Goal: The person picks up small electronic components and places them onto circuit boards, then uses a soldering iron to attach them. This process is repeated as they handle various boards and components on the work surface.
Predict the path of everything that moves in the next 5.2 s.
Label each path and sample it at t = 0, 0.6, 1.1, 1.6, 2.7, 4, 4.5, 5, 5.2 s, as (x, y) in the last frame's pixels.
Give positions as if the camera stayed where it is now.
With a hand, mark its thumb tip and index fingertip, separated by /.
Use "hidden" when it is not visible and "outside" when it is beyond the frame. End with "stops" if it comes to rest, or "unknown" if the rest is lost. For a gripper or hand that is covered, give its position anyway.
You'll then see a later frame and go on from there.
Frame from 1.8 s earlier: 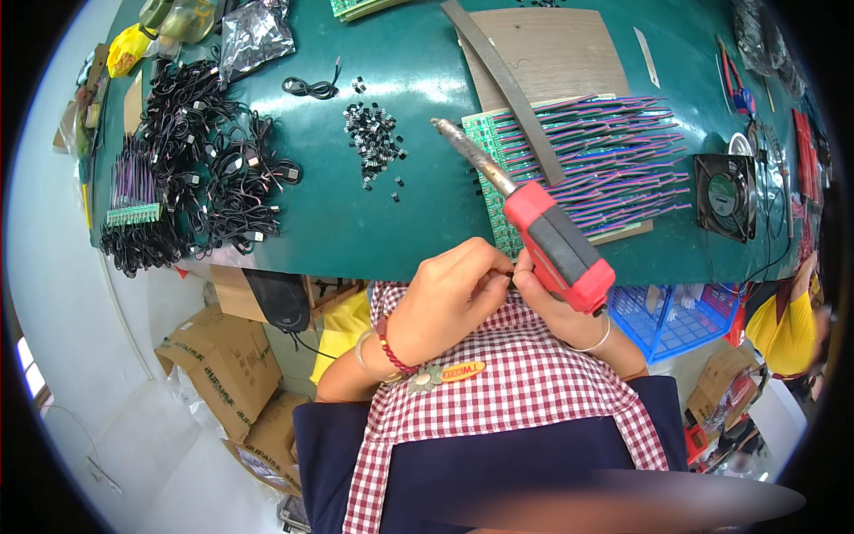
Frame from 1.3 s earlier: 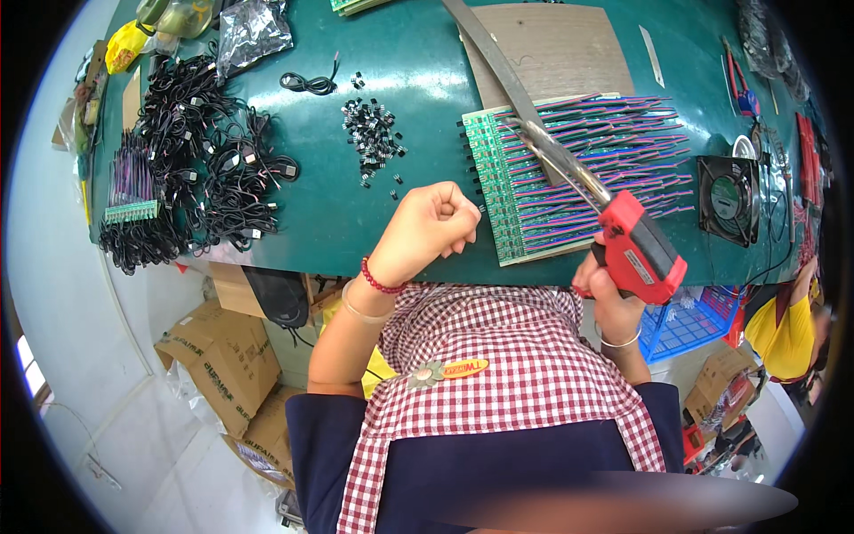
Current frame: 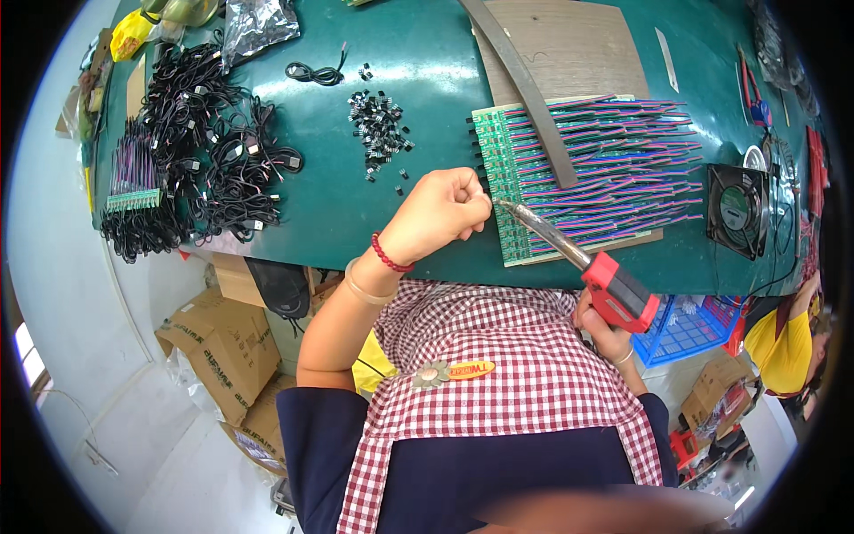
red soldering gun: (603, 276) (605, 276) (619, 279) (611, 275) (631, 272) (559, 253) (618, 275) (611, 275) (610, 276)
left hand: (488, 203)/(478, 210) (489, 202)/(478, 209) (491, 197)/(478, 208) (490, 199)/(478, 209) (420, 186)/(409, 169) (521, 293)/(517, 285) (490, 215)/(482, 224) unknown
right hand: (579, 315)/(578, 308) (582, 315)/(583, 298) (590, 318)/(593, 288) (587, 316)/(591, 281) (603, 310)/(603, 279) (539, 291)/(545, 264) (599, 317)/(596, 277) (592, 319)/(589, 289) (592, 317)/(589, 293)

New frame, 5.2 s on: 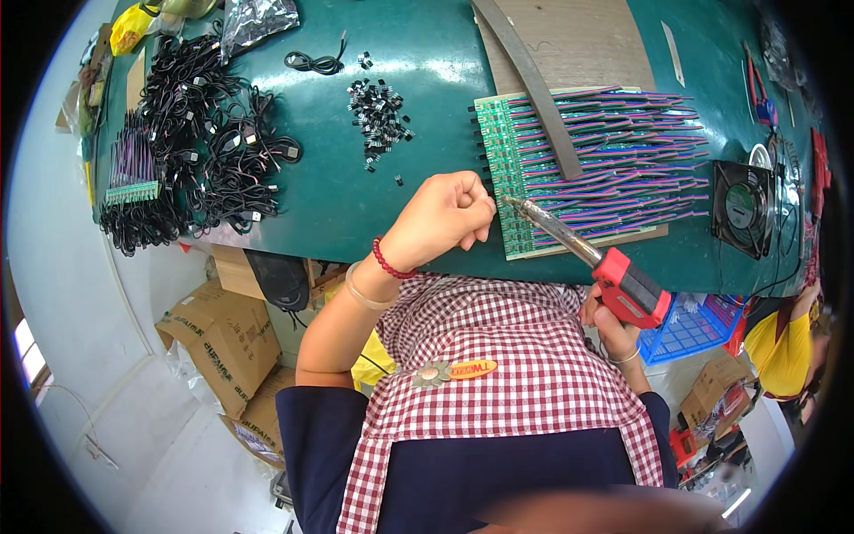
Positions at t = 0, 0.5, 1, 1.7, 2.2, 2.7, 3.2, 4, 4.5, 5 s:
red soldering gun: (614, 272) (611, 277) (617, 278) (617, 286) (631, 282) (614, 284) (749, 321) (692, 280) (613, 279) (629, 281)
right hand: (595, 313)/(592, 288) (592, 315)/(590, 317) (597, 320)/(592, 286) (592, 324)/(593, 294) (603, 321)/(605, 291) (593, 323)/(596, 295) (716, 339)/(721, 295) (667, 318)/(663, 273) (599, 321)/(594, 293) (613, 324)/(605, 294)

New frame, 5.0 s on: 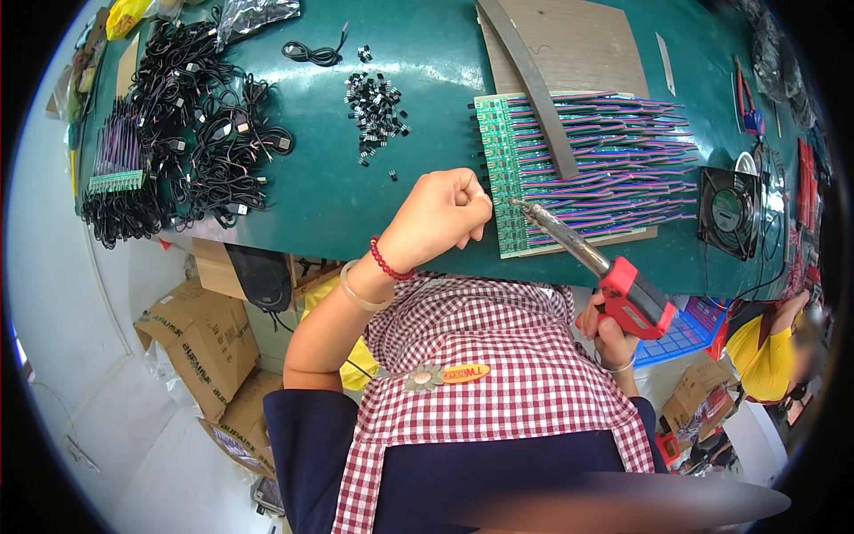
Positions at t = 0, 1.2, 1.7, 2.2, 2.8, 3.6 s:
red soldering gun: (619, 282) (776, 332) (561, 199) (526, 230) (614, 270) (602, 282)
small black component: hidden hidden (517, 254) (508, 272) hidden hidden
left hand: (487, 201)/(479, 211) (389, 177)/(385, 170) (511, 254)/(511, 246) (499, 277)/(500, 269) (483, 217)/(478, 223) (486, 214)/(480, 222)
right hand: (604, 323)/(595, 295) (767, 327)/(769, 294) (531, 265)/(542, 233) (521, 286)/(535, 233) (585, 310)/(586, 270) (581, 323)/(579, 296)

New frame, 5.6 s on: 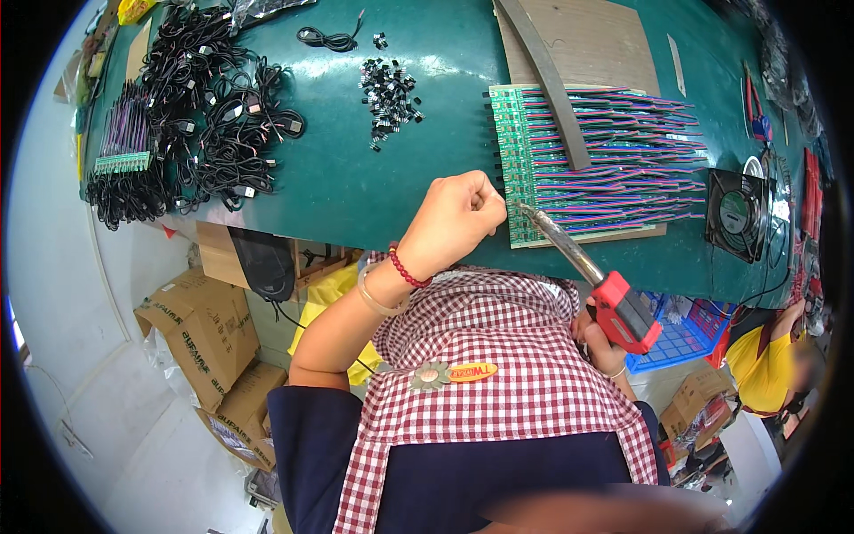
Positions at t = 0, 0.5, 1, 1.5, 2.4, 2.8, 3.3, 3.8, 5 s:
red soldering gun: (611, 295) (610, 292) (619, 293) (640, 285) (598, 265) (621, 269) (606, 297) stops
left hand: (499, 203)/(491, 212) (498, 203)/(492, 212) (501, 202)/(491, 213) (420, 120)/(413, 116) (540, 306)/(537, 292) (503, 238)/(494, 243) (500, 216)/(490, 225) stops
right hand: (586, 329)/(581, 324) (586, 326)/(583, 319) (594, 329)/(591, 310) (608, 322)/(611, 279) (545, 302)/(553, 279) (568, 299)/(577, 282) (578, 330)/(581, 319) (581, 327)/(583, 306) (578, 335)/(579, 321)

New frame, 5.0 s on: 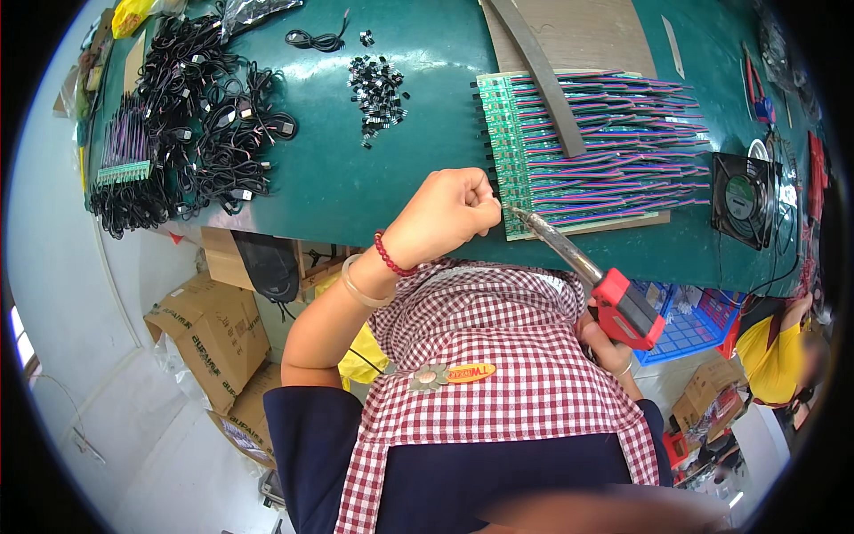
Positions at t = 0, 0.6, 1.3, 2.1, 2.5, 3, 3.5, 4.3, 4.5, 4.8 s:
red soldering gun: (612, 292) (623, 288) (658, 270) (566, 249) (632, 262) (613, 291) (609, 295) (612, 300) (627, 304) (625, 302)
left hand: (494, 210)/(484, 215) (496, 210)/(484, 215) (368, 145)/(357, 142) (521, 288)/(522, 278) (494, 226)/(489, 233) (497, 218)/(489, 226) unknown
right hand: (583, 328)/(583, 314) (590, 324)/(592, 301) (619, 302)/(626, 265) (537, 290)/(550, 249) (585, 298)/(589, 276) (586, 327)/(589, 305) (586, 326)/(588, 332) (586, 333)/(589, 312) (593, 337)/(596, 306) (592, 335)/(596, 303)

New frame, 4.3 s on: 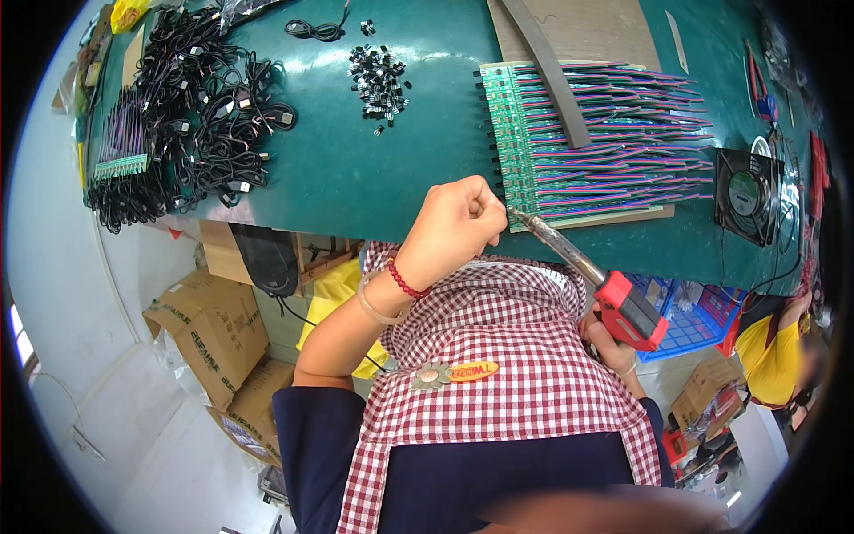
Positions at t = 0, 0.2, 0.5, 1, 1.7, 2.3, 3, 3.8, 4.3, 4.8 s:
red soldering gun: (615, 295) (630, 299) (628, 297) (642, 294) (658, 271) (573, 250) (625, 290) (613, 292) stops
right hand: (588, 328)/(591, 307) (595, 332)/(598, 301) (595, 330)/(599, 298) (607, 325)/(610, 293) (607, 311)/(613, 274) (541, 291)/(550, 257) (605, 328)/(598, 293) (591, 327)/(587, 331) (596, 331)/(593, 300) (590, 332)/(586, 332)

